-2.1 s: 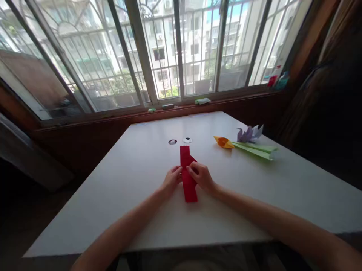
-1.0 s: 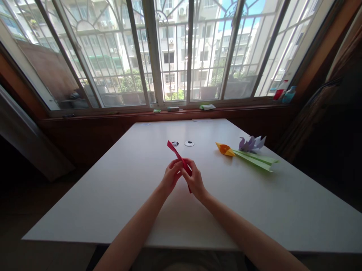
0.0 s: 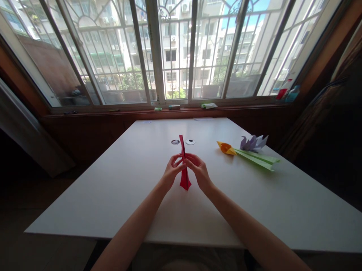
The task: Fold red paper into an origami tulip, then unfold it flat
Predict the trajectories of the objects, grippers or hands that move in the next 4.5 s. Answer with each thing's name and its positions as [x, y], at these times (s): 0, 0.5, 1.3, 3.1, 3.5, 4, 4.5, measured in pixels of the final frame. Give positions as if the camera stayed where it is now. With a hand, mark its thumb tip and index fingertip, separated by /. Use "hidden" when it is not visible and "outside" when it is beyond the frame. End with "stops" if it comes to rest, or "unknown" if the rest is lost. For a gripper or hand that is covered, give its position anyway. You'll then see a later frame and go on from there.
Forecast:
right hand: [187, 160]/[185, 154] [190, 157]/[187, 153] [188, 163]/[186, 162] [194, 165]/[189, 159] stops

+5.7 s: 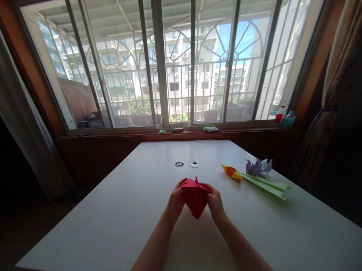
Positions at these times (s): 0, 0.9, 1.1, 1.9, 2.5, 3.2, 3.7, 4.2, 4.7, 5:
red folded paper: [195, 197] [194, 198] [191, 199] [189, 202] [189, 202] [192, 202] [191, 189] [194, 182] [189, 180] [189, 179]
left hand: [185, 187]/[188, 179] [178, 180]/[182, 178] [180, 181]/[184, 181] [180, 183]/[181, 185] [180, 182]/[180, 183] [184, 185]/[185, 186] [184, 183]/[183, 183] [186, 184]/[186, 181] [188, 185]/[186, 181] [190, 187]/[189, 184]
right hand: [201, 190]/[197, 184] [202, 193]/[196, 185] [201, 194]/[194, 186] [196, 197]/[188, 190] [198, 195]/[189, 188] [201, 194]/[193, 186] [207, 182]/[203, 177] [204, 181]/[207, 179] [197, 185]/[198, 185] [198, 184]/[197, 185]

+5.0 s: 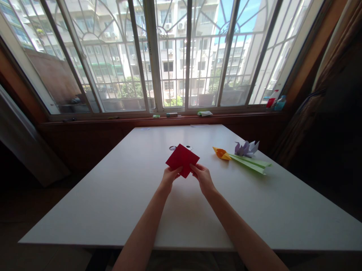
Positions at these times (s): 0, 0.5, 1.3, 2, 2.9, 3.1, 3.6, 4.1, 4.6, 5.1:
right hand: [191, 164]/[189, 165] [190, 165]/[189, 164] [189, 166]/[188, 165] [185, 167]/[185, 171] [188, 167]/[187, 171] [188, 167]/[186, 170] [186, 168]/[185, 172] [186, 167]/[184, 172] [186, 168]/[184, 166] [185, 168]/[183, 165]

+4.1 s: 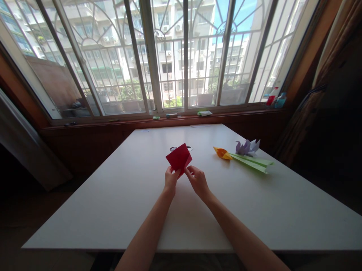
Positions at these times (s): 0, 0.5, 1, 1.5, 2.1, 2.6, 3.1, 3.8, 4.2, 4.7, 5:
red folded paper: [179, 158] [181, 157] [184, 157] [192, 157] [189, 157] [185, 159] [178, 159] [176, 159] [176, 160] [179, 161] [185, 163]
left hand: [182, 168]/[179, 165] [185, 168]/[182, 166] [183, 167]/[182, 167] [189, 172]/[187, 170] [177, 162]/[182, 165] [187, 169]/[185, 165] [184, 167]/[181, 165] [180, 166]/[178, 165] [180, 166]/[177, 162] [182, 168]/[179, 163] [186, 172]/[185, 165]
right hand: [186, 168]/[184, 173] [186, 169]/[184, 168] [185, 169]/[183, 167] [190, 165]/[188, 165] [192, 165]/[190, 162] [190, 164]/[188, 163] [186, 168]/[186, 170] [186, 169]/[186, 171] [185, 170]/[185, 172] [185, 170]/[187, 164] [188, 171]/[186, 164]

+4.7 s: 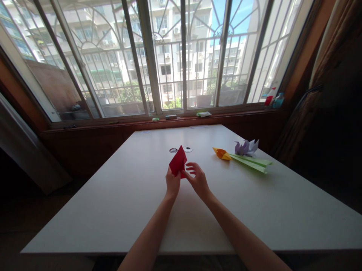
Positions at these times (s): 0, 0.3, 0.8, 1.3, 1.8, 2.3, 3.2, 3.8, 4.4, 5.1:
red folded paper: [178, 162] [184, 165] [191, 164] [190, 165] [187, 166] [187, 167] [187, 164] [186, 164] [185, 165] [181, 162]
left hand: [181, 170]/[178, 164] [186, 173]/[184, 167] [182, 166]/[189, 165] [187, 169]/[189, 171] [181, 167]/[184, 167] [184, 168]/[181, 162] [183, 167]/[190, 164] [183, 167]/[191, 166] [182, 166]/[190, 166] [176, 164]/[184, 163]
right hand: [184, 171]/[186, 165] [187, 172]/[185, 166] [192, 168]/[190, 166] [191, 169]/[188, 169] [192, 172]/[188, 170] [192, 170]/[189, 168] [188, 173]/[185, 170] [188, 173]/[187, 172] [186, 173]/[184, 175] [186, 175]/[180, 172]

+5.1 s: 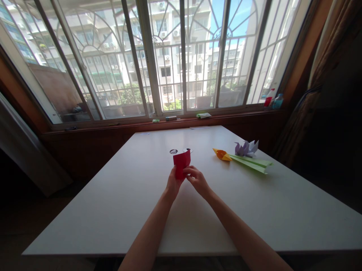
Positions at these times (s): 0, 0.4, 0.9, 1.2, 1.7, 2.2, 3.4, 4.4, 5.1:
red folded paper: [182, 163] [183, 162] [192, 165] [190, 166] [189, 168] [187, 168] [185, 165] [185, 163] [186, 162]
left hand: [177, 165]/[185, 164] [181, 166]/[187, 164] [180, 166]/[191, 169] [178, 165]/[190, 170] [189, 173]/[190, 167] [188, 173]/[188, 167] [184, 170]/[186, 166] [187, 173]/[186, 170] [177, 166]/[176, 166]
right hand: [187, 176]/[181, 173] [186, 171]/[184, 166] [194, 167]/[192, 166] [196, 168]/[194, 164] [192, 168]/[189, 164] [190, 169]/[188, 166] [190, 170]/[190, 165] [195, 164]/[193, 164] [194, 167]/[194, 167]

